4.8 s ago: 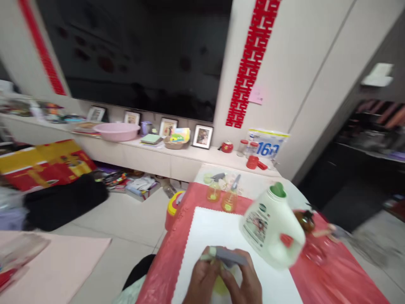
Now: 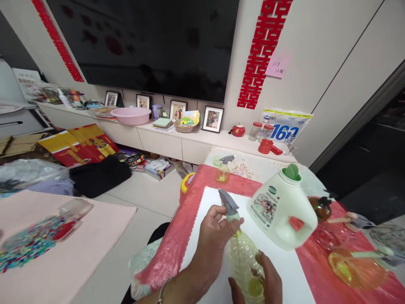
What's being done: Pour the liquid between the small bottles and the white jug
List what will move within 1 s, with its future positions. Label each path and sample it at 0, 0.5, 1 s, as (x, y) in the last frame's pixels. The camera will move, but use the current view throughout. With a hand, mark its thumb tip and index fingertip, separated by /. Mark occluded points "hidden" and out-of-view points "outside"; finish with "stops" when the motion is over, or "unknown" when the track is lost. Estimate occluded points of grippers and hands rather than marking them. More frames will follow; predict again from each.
grey and green spray head: (229, 205) (219, 178) (227, 197)
left hand: (242, 220)/(230, 214) (225, 186)/(219, 182) (229, 208)/(228, 202)

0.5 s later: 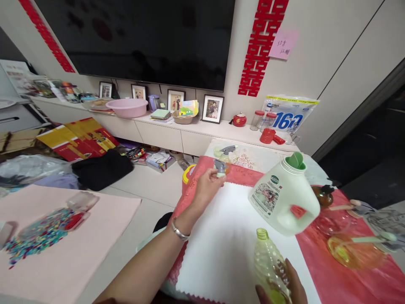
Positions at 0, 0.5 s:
grey and green spray head: (220, 168) (228, 187)
left hand: (225, 176)/(219, 173) (230, 197)/(229, 192)

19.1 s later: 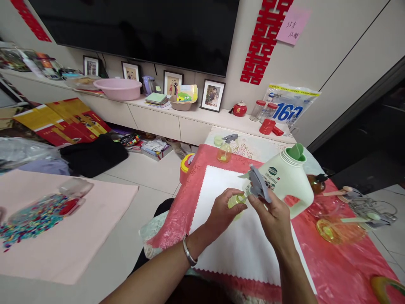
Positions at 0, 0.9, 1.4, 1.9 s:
yellow textured translucent bottle: (236, 203) (232, 205) (234, 211) (232, 213)
grey and green spray head: (257, 185) (245, 193) (245, 193) (241, 196)
left hand: (247, 204)/(244, 195) (244, 205)/(241, 191) (237, 200)/(241, 193) (235, 197)/(240, 196)
right hand: (250, 195)/(250, 190) (241, 198)/(240, 192) (238, 198)/(240, 196) (237, 202)/(238, 198)

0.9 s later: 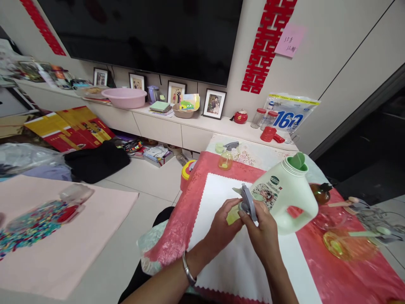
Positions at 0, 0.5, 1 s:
yellow textured translucent bottle: (234, 215) (235, 223) (234, 225)
left hand: (246, 216)/(243, 200) (239, 210)/(243, 203) (236, 207)/(242, 206)

